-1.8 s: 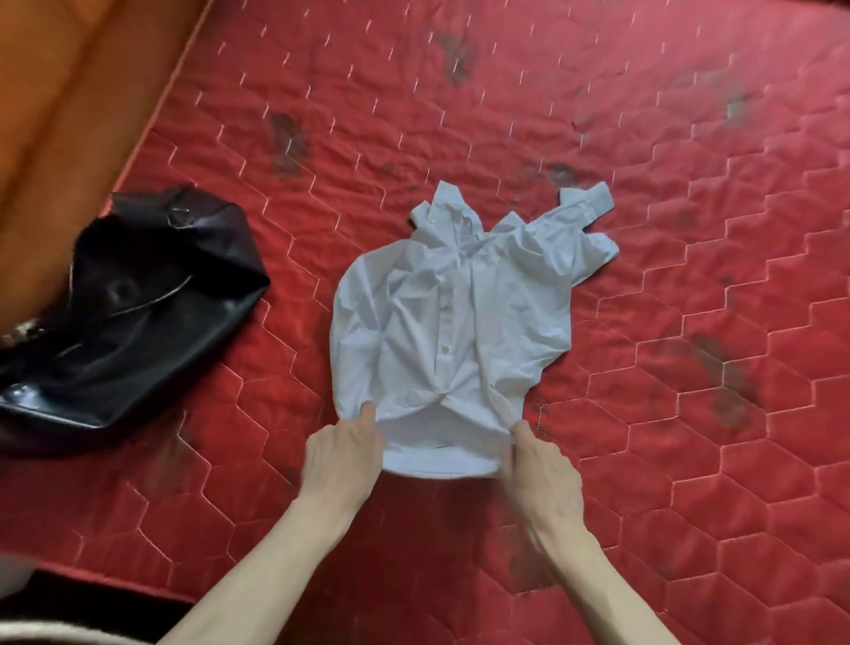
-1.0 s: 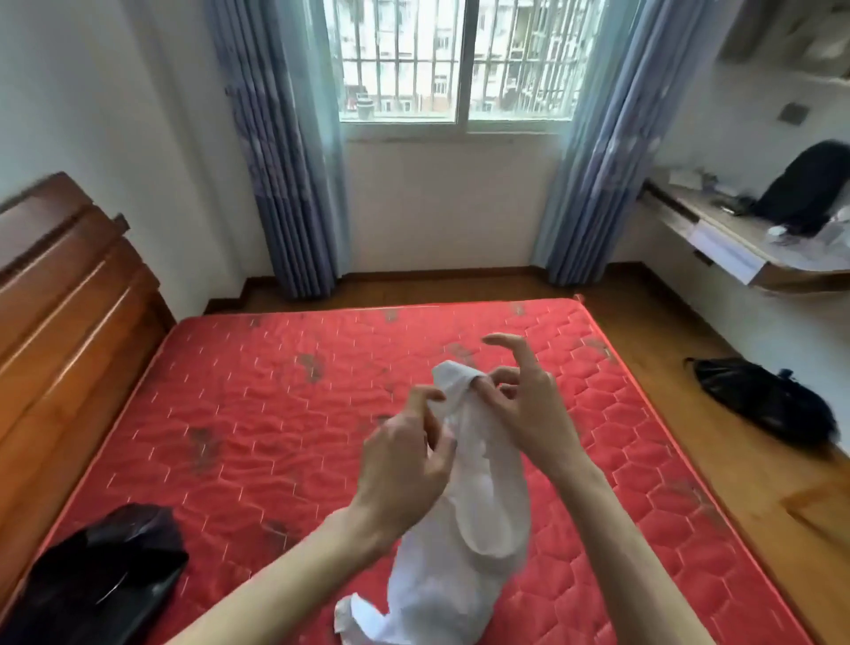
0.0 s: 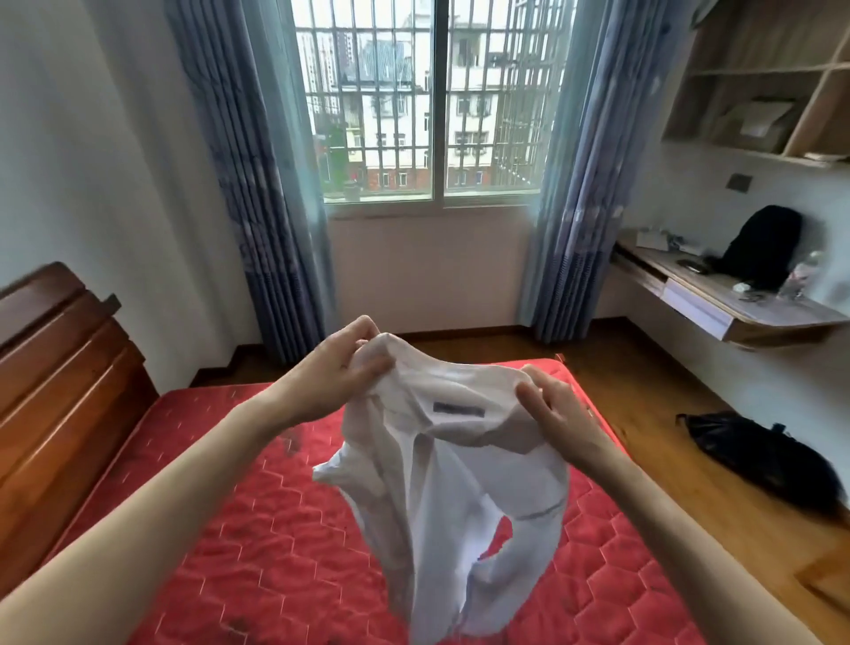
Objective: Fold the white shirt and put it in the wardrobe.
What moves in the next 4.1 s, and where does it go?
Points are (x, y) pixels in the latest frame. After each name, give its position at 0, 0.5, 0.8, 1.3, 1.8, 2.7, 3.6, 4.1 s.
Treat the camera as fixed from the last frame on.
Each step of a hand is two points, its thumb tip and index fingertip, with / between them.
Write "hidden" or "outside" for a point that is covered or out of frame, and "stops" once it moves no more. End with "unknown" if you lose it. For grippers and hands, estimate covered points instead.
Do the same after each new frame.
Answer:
white button-up shirt: (452, 485) (441, 458) (435, 449) (408, 429) (404, 474) outside (386, 631) outside
left hand: (394, 355)/(379, 359) (339, 342)/(333, 351) (330, 392)/(332, 368) (350, 332)/(339, 338) (280, 337)/(276, 356) (283, 491)/(264, 514) (317, 507)/(308, 505) (388, 592)/(386, 576)
right hand: (509, 381)/(508, 398) (474, 287)/(508, 308) (468, 332)/(479, 331) (519, 247)/(533, 286) (511, 340)/(524, 330) (466, 483)/(477, 502) (430, 481)/(438, 479) (495, 577)/(507, 579)

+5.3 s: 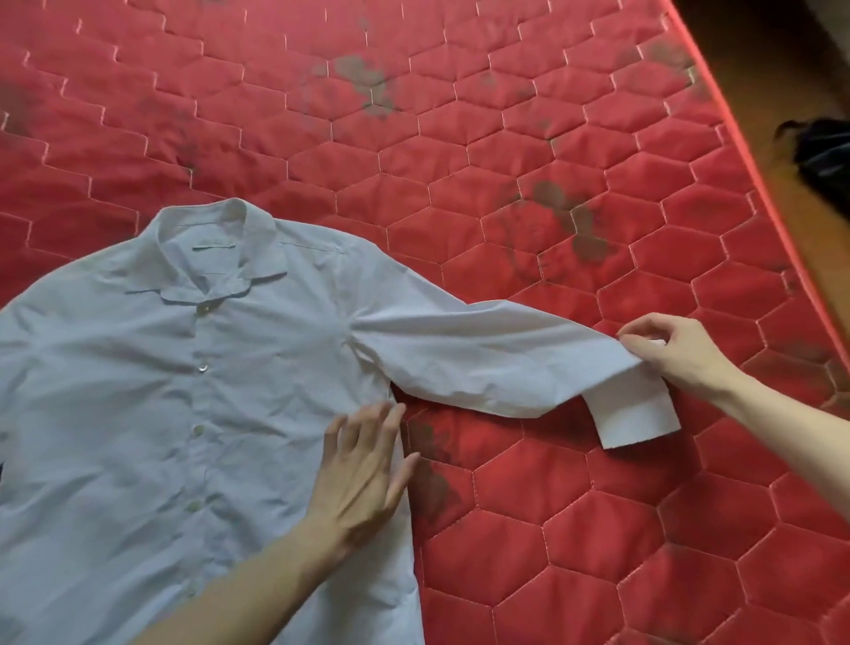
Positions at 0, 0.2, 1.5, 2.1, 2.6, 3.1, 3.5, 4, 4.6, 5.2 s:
white button-up shirt: (202, 472) (209, 458) (254, 415) (249, 434) (229, 493) (229, 493) (229, 493) (139, 489) (49, 449) (112, 442)
left hand: (411, 456)/(398, 408) (398, 330)/(409, 294) (454, 294)/(451, 276) (452, 317)/(448, 279) (370, 401)/(360, 360) (249, 587)/(227, 525) (69, 518)/(53, 480) outside outside outside
right hand: (625, 347)/(618, 345) (630, 326)/(633, 354) (700, 294)/(702, 292) (723, 328)/(729, 338) (525, 374)/(522, 340) (362, 542)/(374, 481) (190, 467)/(199, 418) (97, 399)/(127, 343) (66, 398)/(126, 342) outside/(15, 333)

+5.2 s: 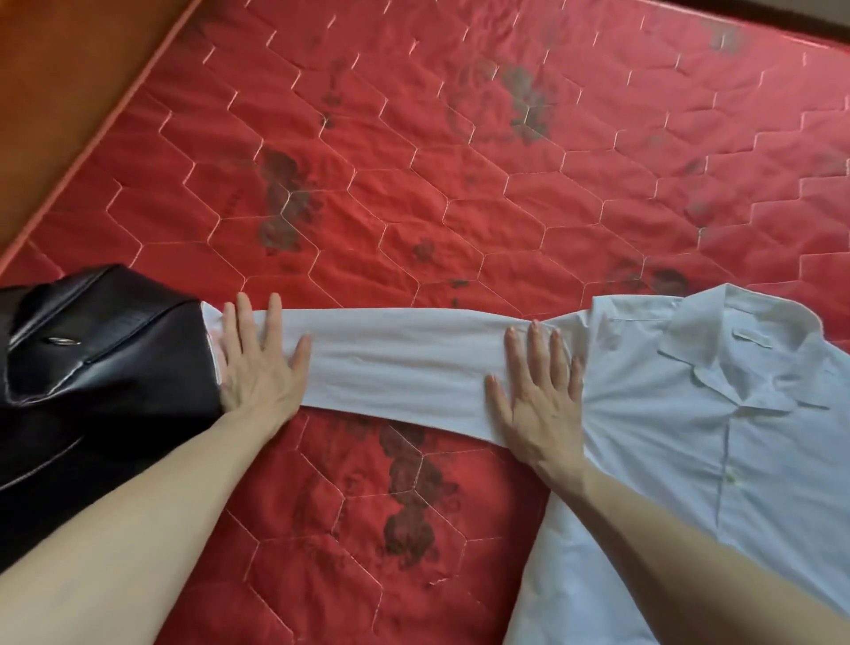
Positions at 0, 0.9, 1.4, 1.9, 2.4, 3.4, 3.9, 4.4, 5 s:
white button-up shirt: (717, 539) (761, 579) (825, 640) (722, 563) (716, 547) (716, 547) outside (795, 582) (756, 581)
left hand: (304, 339)/(271, 298) (446, 338)/(430, 318) (685, 329)/(667, 351) (645, 407)/(624, 356) (632, 400)/(608, 342) outside outside outside (690, 368)/(684, 375)
right hand: (495, 379)/(517, 334) (421, 474)/(467, 354) (807, 435)/(790, 405) outside outside outside outside outside (740, 475)/(750, 428)

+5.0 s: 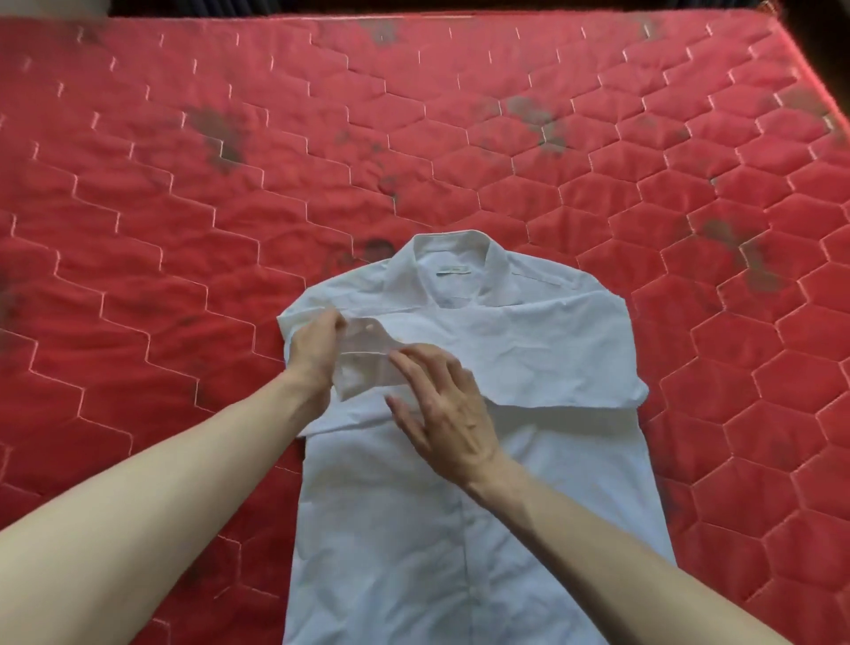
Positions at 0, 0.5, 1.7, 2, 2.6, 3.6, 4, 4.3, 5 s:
white button-up shirt: (465, 465) (469, 451) (481, 537) (481, 537) (476, 543) (463, 416) (458, 405) (451, 401) (454, 412)
left hand: (345, 323)/(356, 329) (311, 354)/(303, 331) outside/(332, 603) outside outside (291, 497)/(296, 494) (296, 455)/(286, 430) (388, 486)/(419, 443) (405, 593)/(404, 512)
right hand: (394, 392)/(399, 352) (566, 350)/(584, 322) outside/(665, 603) outside outside (682, 479)/(645, 439) (631, 448)/(644, 387) (580, 425)/(581, 421) (564, 555)/(554, 475)

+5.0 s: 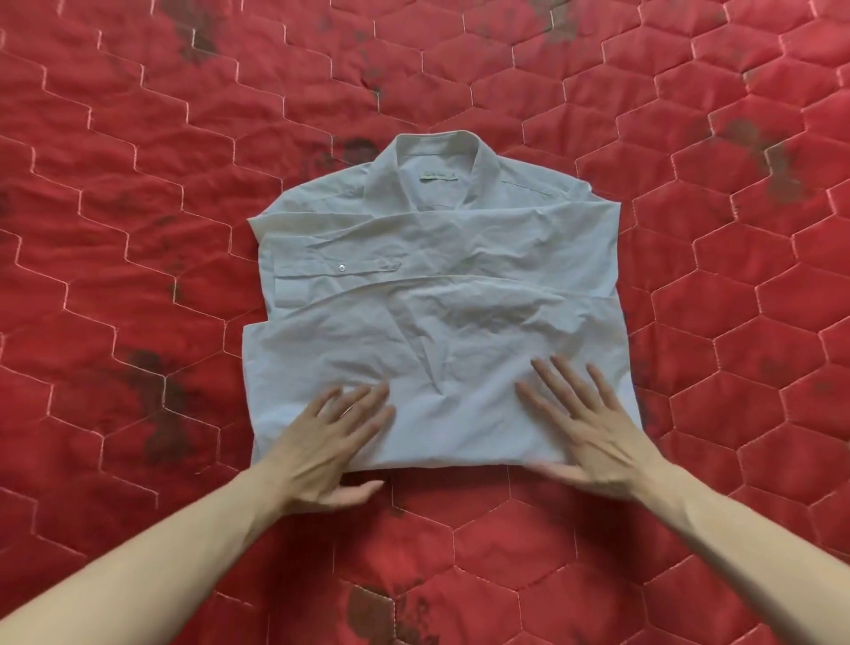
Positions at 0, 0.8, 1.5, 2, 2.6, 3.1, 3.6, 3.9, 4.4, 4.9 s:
white button-up shirt: (436, 313) (436, 313) (436, 313) (436, 313) (436, 351) (442, 363) (438, 317) (435, 297) (434, 292) (428, 292)
left hand: (372, 478)/(377, 410) (245, 486)/(287, 425) (342, 488)/(336, 435) (335, 519)/(322, 442) (215, 570)/(293, 474) (189, 491)/(207, 486) (215, 288)/(226, 300) (232, 228)/(241, 248) (275, 223)/(260, 214) (339, 294)/(328, 254)
right hand: (530, 453)/(527, 381) (655, 493)/(585, 430) (472, 466)/(470, 415) (565, 498)/(584, 420) (651, 505)/(612, 467) (699, 497)/(697, 488) (680, 261)/(669, 284) (625, 197)/(621, 217) (581, 197)/(599, 184) (514, 273)/(522, 234)

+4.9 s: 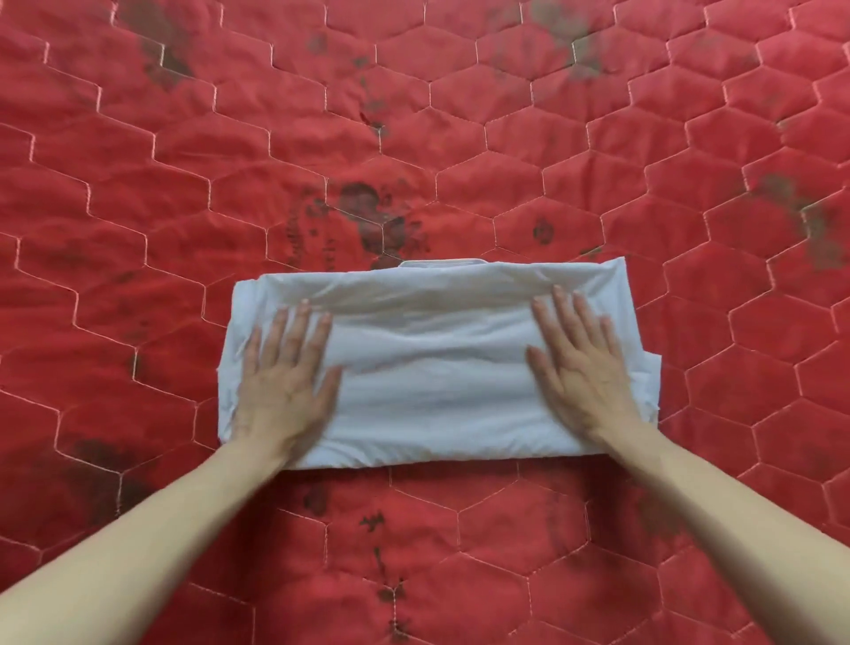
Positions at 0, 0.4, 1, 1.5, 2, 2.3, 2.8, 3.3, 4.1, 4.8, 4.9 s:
white button-up shirt: (436, 366) (436, 366) (443, 367) (363, 375) (332, 367) (335, 363) (322, 368) (328, 372) (319, 415) (326, 536) (333, 519)
left hand: (332, 368)/(320, 318) (315, 357)/(295, 307) (494, 462)/(482, 398) (388, 402)/(402, 376) (285, 362)/(278, 374) (257, 363)/(258, 381) (215, 379)/(203, 370) (294, 418)/(290, 362) (251, 506)/(285, 475) (255, 581)/(255, 556) (280, 577)/(266, 541)
right hand: (535, 348)/(543, 301) (573, 335)/(596, 289) (615, 404)/(617, 394) (453, 376)/(466, 301) (234, 442)/(269, 371) (344, 359)/(347, 324) (329, 364)/(349, 307) (362, 403)/(374, 346) (412, 516)/(402, 453) (422, 522)/(429, 489) (415, 488)/(426, 458)

